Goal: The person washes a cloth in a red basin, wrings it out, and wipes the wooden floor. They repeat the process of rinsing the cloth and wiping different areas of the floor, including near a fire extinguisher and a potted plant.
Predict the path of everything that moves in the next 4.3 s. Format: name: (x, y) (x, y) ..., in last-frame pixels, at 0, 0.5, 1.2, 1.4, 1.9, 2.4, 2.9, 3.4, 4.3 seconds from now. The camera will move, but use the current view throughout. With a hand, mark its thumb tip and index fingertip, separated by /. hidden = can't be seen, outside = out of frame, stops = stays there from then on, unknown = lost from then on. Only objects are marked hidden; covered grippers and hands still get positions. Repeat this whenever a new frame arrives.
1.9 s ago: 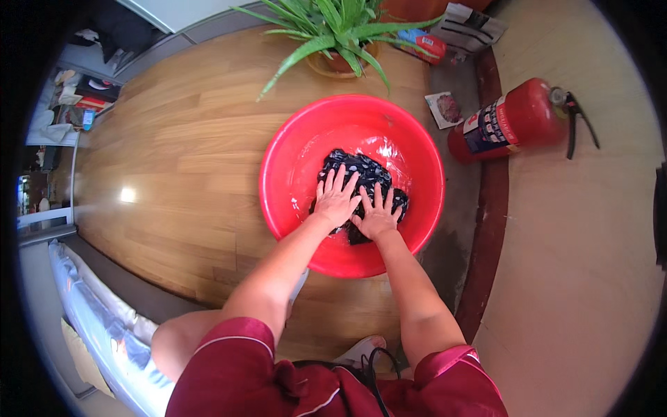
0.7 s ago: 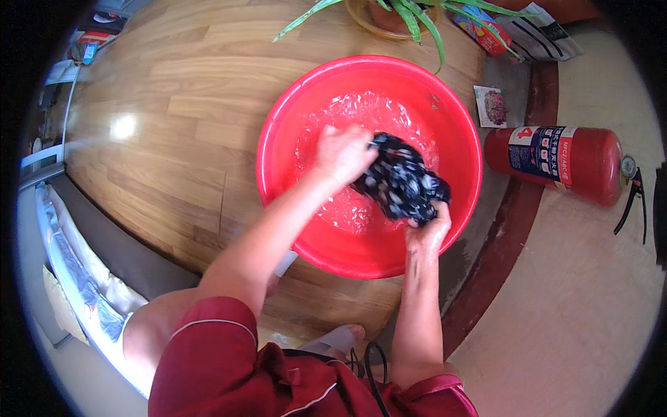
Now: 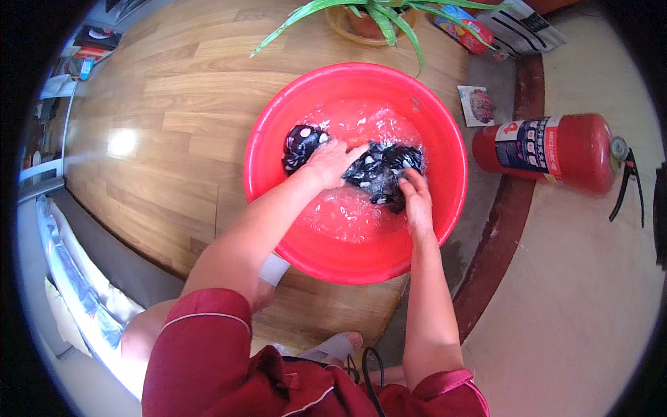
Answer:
black cloth with white spots: (365, 165) (394, 221) (377, 169) (365, 169) (388, 215) (373, 173) (368, 188) (385, 206) (583, 212)
left hand: (343, 182)/(365, 146) (397, 237)/(411, 218) (364, 163)/(368, 141) (339, 163)/(336, 133) (394, 224)/(383, 212) (355, 186)/(366, 158) (342, 195)/(354, 168) (344, 185)/(341, 166) (400, 227)/(438, 169)
right hand: (399, 181)/(408, 168) (400, 199)/(373, 196) (358, 206)/(365, 172) (369, 197)/(391, 186) (401, 195)/(383, 182) (363, 214)/(372, 175) (378, 232)/(393, 214) (483, 234)/(479, 227) unknown

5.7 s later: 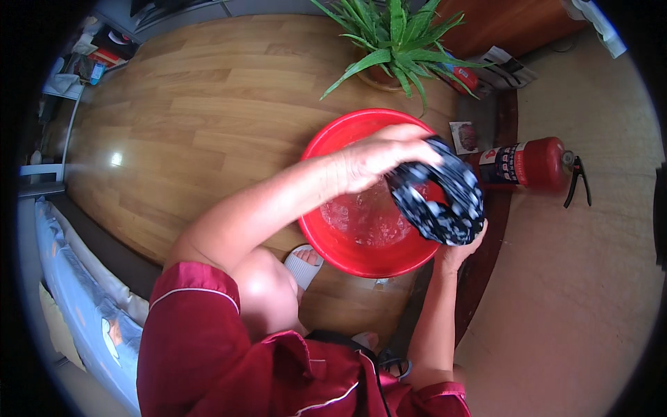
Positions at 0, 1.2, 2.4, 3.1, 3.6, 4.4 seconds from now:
black cloth with white spots: (440, 196) (415, 206) (418, 250) (393, 247) (402, 249) (434, 318)
left hand: (436, 159)/(443, 151) (395, 162)/(421, 186) (421, 271)/(433, 266) (402, 303)/(403, 294) (434, 237)/(422, 234) (392, 223)/(390, 207)
right hand: (463, 215)/(469, 212) (447, 204)/(435, 190) (424, 220)/(406, 211) (379, 238)/(379, 236) (424, 230)/(416, 220) (453, 322)/(455, 307)

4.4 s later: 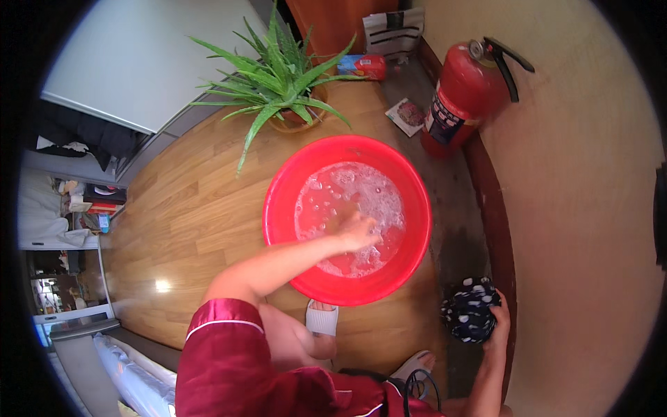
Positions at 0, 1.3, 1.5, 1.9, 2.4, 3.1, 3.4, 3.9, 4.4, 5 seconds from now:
black cloth with white spots: (470, 310) (453, 229) (466, 252) (464, 312) (454, 233) stops
left hand: (379, 239)/(373, 225) (366, 226)/(350, 220) (377, 232)/(358, 206) (378, 231)/(356, 214) (377, 225)/(354, 213) (376, 228)/(364, 220) (382, 232)/(369, 230) (375, 230)/(365, 224) (381, 230)/(368, 227) (375, 226)/(352, 208)
right hand: (491, 305)/(489, 287) (438, 244)/(442, 218) (459, 270)/(468, 244) (471, 308)/(483, 317) (443, 233)/(462, 224) (493, 29)/(499, 14) (495, 64)/(482, 46) (496, 63)/(486, 46) (501, 67)/(489, 48) (431, 246)/(464, 229)

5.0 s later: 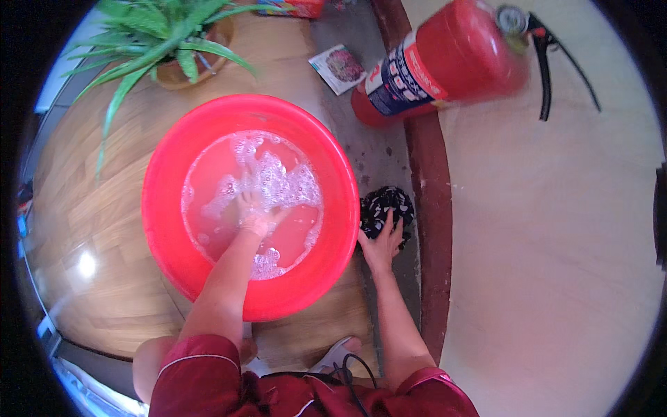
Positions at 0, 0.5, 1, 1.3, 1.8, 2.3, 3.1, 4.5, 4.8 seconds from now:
black cloth with white spots: (386, 214) (379, 146) (392, 245) (388, 185) (382, 227) (369, 150) (378, 193) (393, 300) (377, 204)
left hand: (287, 204)/(259, 180) (280, 213)/(260, 187) (277, 211)/(261, 183) (276, 211)/(263, 182) (279, 211)/(262, 200) (281, 211)/(265, 197) (280, 210)/(263, 192) (273, 201)/(258, 186) (274, 202)/(259, 186)
right hand: (355, 229)/(395, 211) (366, 162)/(382, 140) (379, 260)/(395, 247) (374, 196)/(394, 184) (366, 251)/(379, 235) (353, 172)/(368, 157) (361, 224)/(369, 204) (387, 295)/(404, 298) (355, 216)/(372, 208)

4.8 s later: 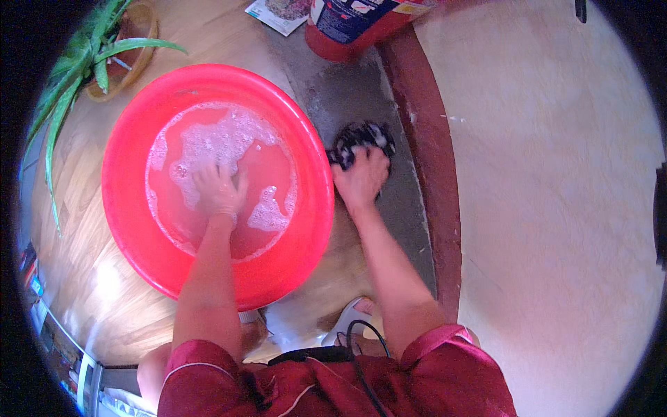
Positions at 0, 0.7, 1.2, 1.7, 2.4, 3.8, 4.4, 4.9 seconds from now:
black cloth with white spots: (362, 146) (392, 253) (410, 253) (345, 140) (355, 160) (375, 225) (380, 217) (374, 189)
red plastic basin: (218, 187) (218, 187) (218, 187) (222, 200) (221, 187) (225, 193) (212, 188) (217, 185)
left hand: (244, 170)/(224, 157) (236, 166)/(216, 155) (231, 168)/(212, 153) (328, 211)/(295, 166) (320, 222)/(305, 176) (306, 226)/(317, 184) (308, 228)/(319, 185) (309, 232)/(323, 188)
right hand: (338, 165)/(357, 152) (384, 265)/(405, 251) (404, 242)/(417, 251) (327, 176)/(339, 148) (339, 177)/(356, 155) (355, 224)/(378, 200) (384, 233)/(384, 216) (394, 180)/(431, 160)

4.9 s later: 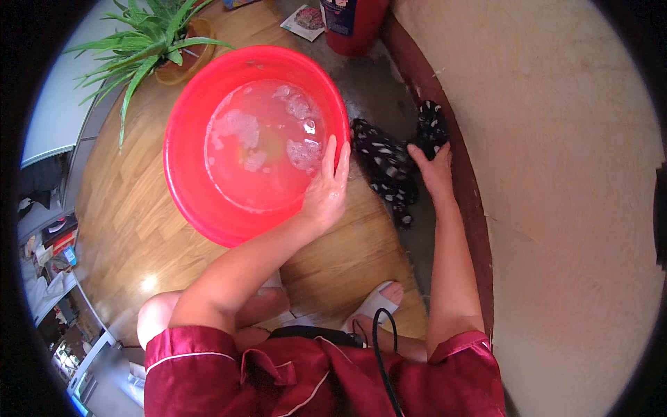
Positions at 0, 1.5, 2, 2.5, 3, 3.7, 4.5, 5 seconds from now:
black cloth with white spots: (396, 162) (330, 155) (339, 147) (339, 167) (357, 228) (344, 140) (363, 87) (388, 116)
red plastic basin: (257, 146) (222, 160) (228, 166) (222, 153) (215, 141) stops
left hand: (334, 192)/(342, 146) (268, 177)/(251, 151) (268, 158)/(238, 136) (262, 155)/(241, 133) (308, 132)/(305, 105) (341, 138)/(342, 114) (376, 83)/(379, 72) (375, 150)/(373, 121)
right hand: (411, 149)/(446, 134) (309, 173)/(298, 142) (333, 176)/(314, 150) (328, 184)/(311, 155) (353, 259)/(340, 231) (394, 158)/(393, 140) (394, 166)/(394, 145) (398, 165)/(406, 158)

